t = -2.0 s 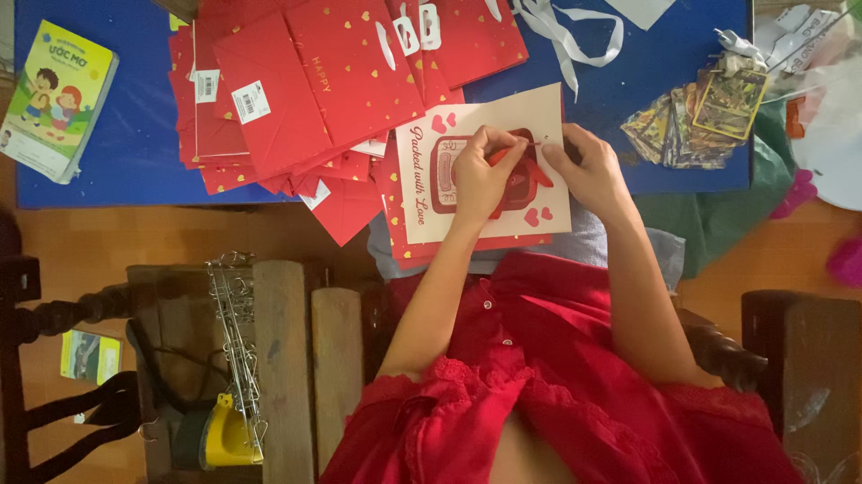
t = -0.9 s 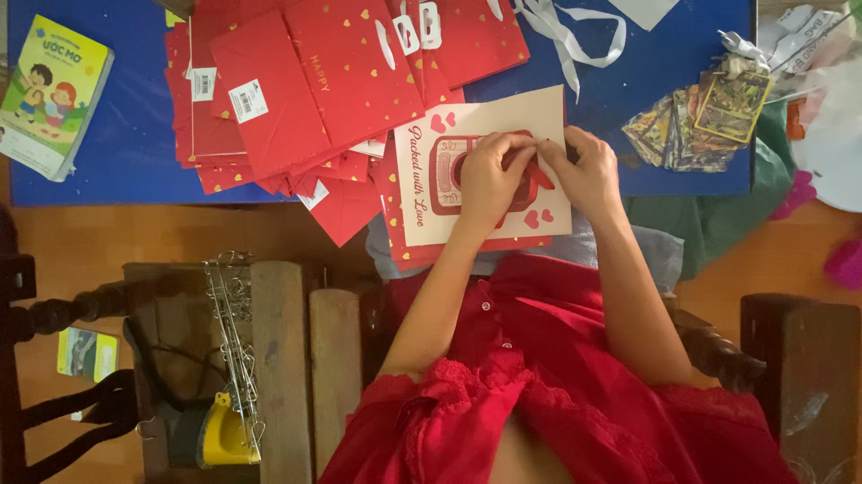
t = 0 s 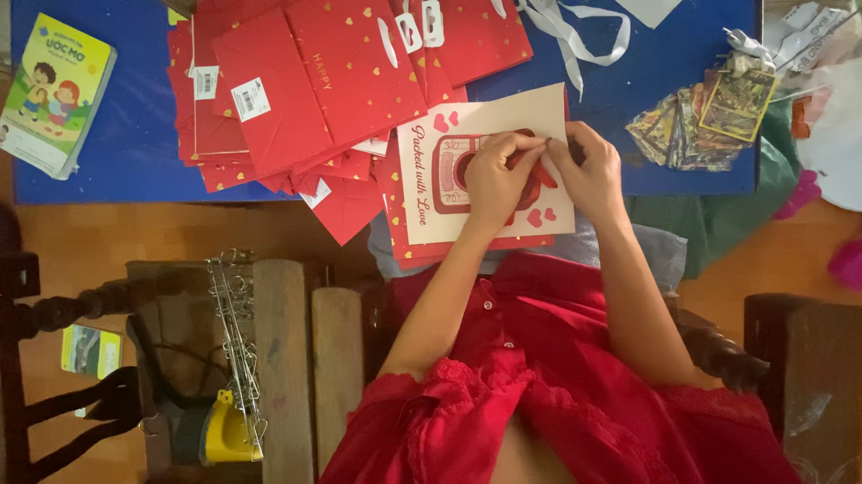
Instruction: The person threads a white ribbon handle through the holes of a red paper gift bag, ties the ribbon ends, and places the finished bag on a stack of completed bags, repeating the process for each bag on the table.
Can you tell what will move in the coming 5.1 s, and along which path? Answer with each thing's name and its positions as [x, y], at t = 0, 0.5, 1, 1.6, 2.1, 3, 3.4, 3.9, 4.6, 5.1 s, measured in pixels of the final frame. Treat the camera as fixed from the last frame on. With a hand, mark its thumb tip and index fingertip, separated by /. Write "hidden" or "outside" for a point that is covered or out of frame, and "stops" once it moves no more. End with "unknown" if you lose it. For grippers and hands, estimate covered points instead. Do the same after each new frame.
red ribbon handle: [541, 172] [540, 171] [542, 179] [537, 183] [565, 144] [565, 138] [558, 136] [571, 132] [617, 119] [586, 123]
left hand: [541, 148]/[538, 143] [543, 141]/[540, 134] [566, 151]/[540, 134] [548, 145]/[547, 138] [549, 145]/[543, 137] [547, 143]/[542, 139] [547, 143]/[543, 139] [548, 144]/[543, 139] [549, 142]/[542, 136] [543, 148]/[530, 164]
right hand: [555, 143]/[555, 135] [570, 139]/[558, 133] [568, 147]/[562, 133] [561, 140]/[559, 131] [570, 144]/[563, 125] [576, 134]/[578, 132] [572, 136]/[571, 132] [583, 130]/[584, 124] [664, 101]/[660, 99] [633, 123]/[597, 106]

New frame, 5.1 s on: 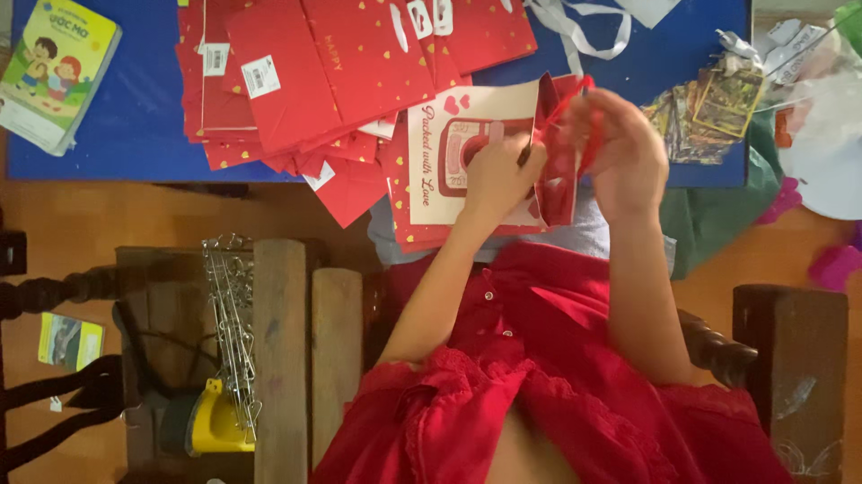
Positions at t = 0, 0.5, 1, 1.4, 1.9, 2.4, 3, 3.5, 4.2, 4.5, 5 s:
cream 'Packed with Love' gift bag: [489, 155] [486, 163] [479, 163] [523, 149] [415, 55] [406, 58] stops
red ribbon handle: [585, 118] [525, 139] [569, 145] [613, 150] [481, 29] [478, 41] stops
white ribbon handle: [570, 40] [570, 40] [570, 40] [570, 40] [570, 40] [570, 40] [556, 56] [560, 47] stops
left hand: [542, 142]/[528, 159] [526, 148]/[508, 174] [544, 147]/[530, 163] [573, 201]/[560, 206] [533, 189]/[524, 180] [552, 221]/[540, 165] [551, 221]/[550, 157] [565, 194]/[552, 140] [530, 182]/[514, 165] [525, 161]/[518, 153] [513, 158]/[512, 153]
right hand: [630, 117]/[595, 100] [532, 193]/[533, 189] [535, 213]/[577, 132] [629, 171]/[652, 119] [502, 95]/[506, 44] [572, 96]/[584, 88] [570, 101]/[572, 98] [561, 100]/[558, 94] [572, 107]/[564, 101] [571, 107]/[570, 101] [580, 105]/[579, 102]

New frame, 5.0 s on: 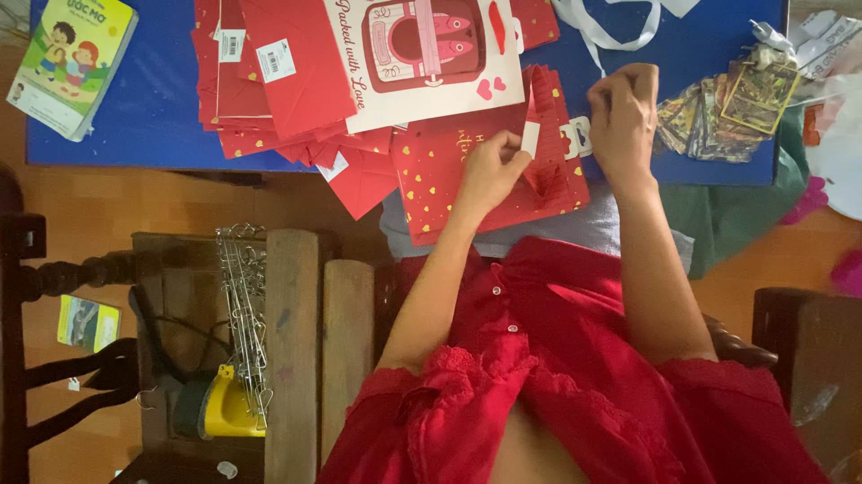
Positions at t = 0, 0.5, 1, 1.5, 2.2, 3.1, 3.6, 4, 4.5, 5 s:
white ribbon handle: [590, 40] [567, 74] [566, 83] [569, 90] [576, 98] [572, 122] [517, 144] [506, 139] [512, 150] [460, 165]
left hand: [528, 152]/[527, 146] [529, 157]/[534, 154] [533, 159]/[536, 158] [530, 165]/[533, 166] [505, 149]/[505, 149] [529, 177]/[526, 174] [533, 178]/[529, 175] [499, 152]/[503, 158] [509, 180]/[506, 179] [397, 177]/[399, 172]
right hand: [600, 98]/[599, 94] [550, 155]/[546, 148] [544, 170]/[545, 157] [540, 180]/[544, 174] [543, 179]/[545, 167] [545, 181]/[545, 169] [553, 181]/[552, 170] [552, 184]/[550, 172] [545, 172]/[554, 151] [551, 172]/[553, 153]

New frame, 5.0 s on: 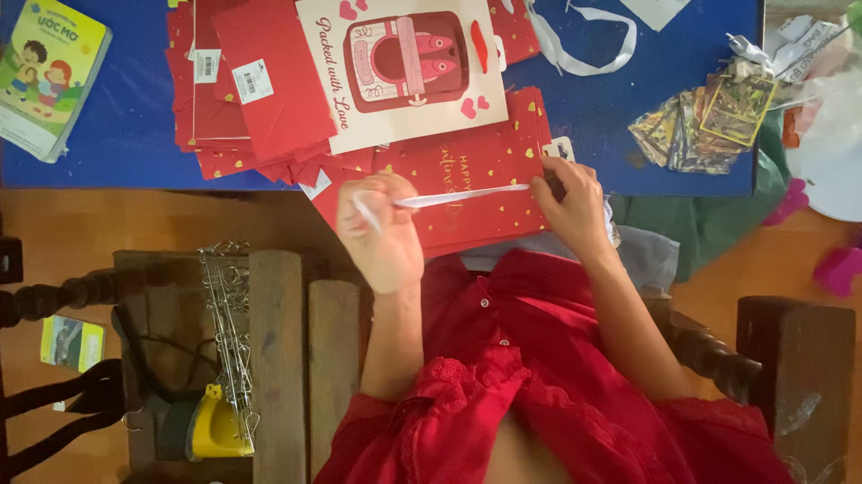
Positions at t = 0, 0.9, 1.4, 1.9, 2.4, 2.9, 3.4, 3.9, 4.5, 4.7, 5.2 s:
white ribbon handle: [438, 199] [496, 191] [487, 202] [494, 192] [489, 195] [489, 198] [490, 199] [500, 181] [511, 168] stops
left hand: [380, 198]/[383, 192] [508, 148]/[511, 144] [508, 159]/[507, 155] [492, 151]/[492, 150] [506, 147]/[504, 145] [508, 149]/[505, 150] [522, 153]/[501, 157] [514, 151]/[499, 158] stops
right hand: [537, 182]/[538, 163] [535, 175]/[540, 151] [534, 180]/[530, 146] [535, 183]/[523, 152] [528, 186]/[522, 152] [530, 154]/[527, 136] [522, 157]/[521, 143] [528, 148]/[529, 134] [532, 145]/[531, 135] [519, 157]/[514, 137] [522, 157]/[520, 145]

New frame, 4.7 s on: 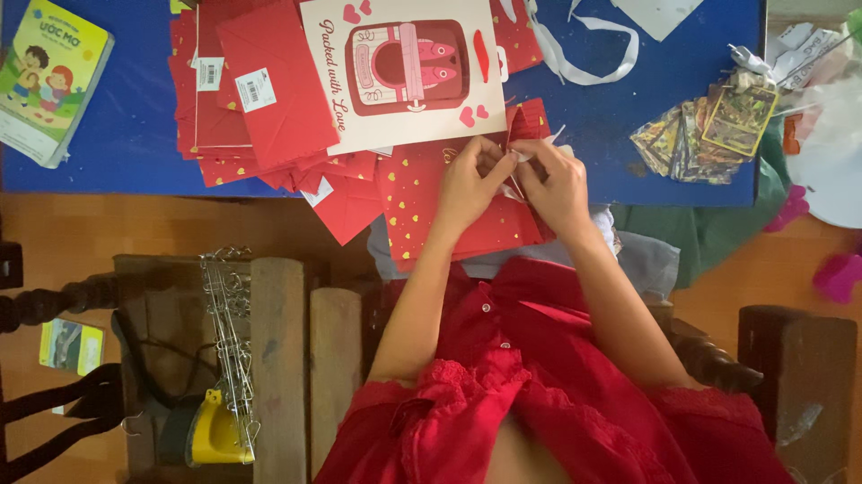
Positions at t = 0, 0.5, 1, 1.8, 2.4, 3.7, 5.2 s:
cream 'Packed with Love' gift bag: [403, 70] [403, 70] [403, 70] [403, 70] [403, 70] [403, 70] [387, 39]
red ribbon handle: [481, 55] [481, 55] [481, 55] [481, 55] [481, 55] [481, 55] [451, 27]
red 'Happy Valentine's Day' gift bag: [463, 186] [463, 185] [463, 185] [463, 185] [463, 185] [475, 191] [535, 218]
white ribbon handle: [512, 175] [515, 176] [517, 174] [509, 172] [512, 174] [519, 187] [594, 178]
red gift bag with gold hearts and barcode: [310, 74] [310, 74] [310, 74] [310, 74] [310, 74] [310, 74] [297, 44]
left hand: [515, 157]/[501, 159] [516, 157]/[502, 161] [514, 156]/[501, 159] [513, 158]/[498, 157] [513, 158]/[497, 160] [516, 172]/[499, 201] [496, 140]/[496, 117]
right hand: [521, 164]/[516, 144] [523, 164]/[522, 152] [520, 165]/[518, 147] [515, 165]/[516, 148] [522, 167]/[517, 148] [523, 222]/[517, 213] [599, 204]/[629, 132]

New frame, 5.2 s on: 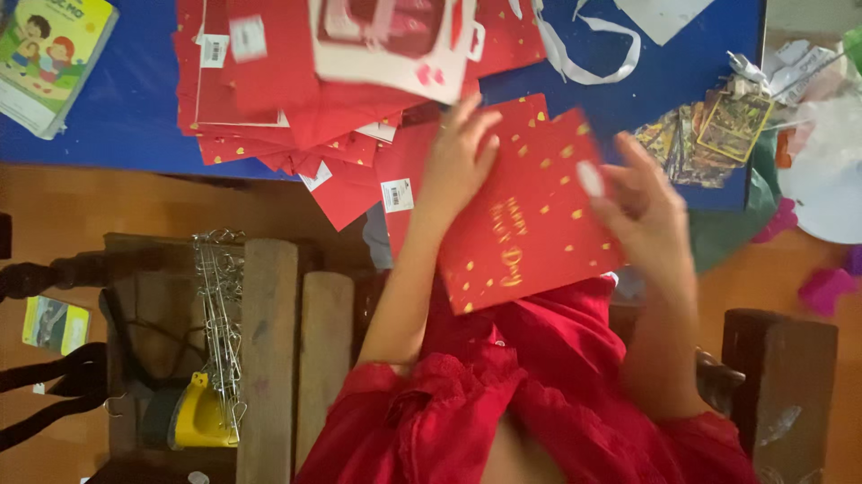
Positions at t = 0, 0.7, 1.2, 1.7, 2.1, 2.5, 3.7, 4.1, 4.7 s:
red 'Happy Valentine's Day' gift bag: [531, 215] [503, 186] [487, 172] [478, 180] [476, 175] [478, 171] stops
white ribbon handle: [590, 179] [578, 238] [560, 221] [544, 207] [532, 196] [535, 193] [533, 197] hidden hidden
white ribbon handle: [599, 79] [599, 79] [599, 79] [599, 79] [617, 75] [619, 74] [581, 89] [598, 103] [589, 104]
red gift bag with gold hearts and barcode: [303, 30] [284, 11] stops
left hand: [495, 137]/[497, 114] [513, 183]/[512, 163] [536, 246]/[522, 231] [525, 172]/[509, 176] [528, 169]/[514, 171] [515, 186]/[515, 165] [519, 191]/[503, 197] [516, 193]/[508, 193] [520, 183]/[522, 188]
right hand: [593, 204]/[627, 135] [552, 250]/[535, 246] [549, 236]/[535, 234] [571, 116]/[559, 109] [555, 83]/[566, 67] [564, 63]/[572, 62] [555, 173]/[552, 166] [537, 188]/[533, 183] [539, 199]/[537, 190]

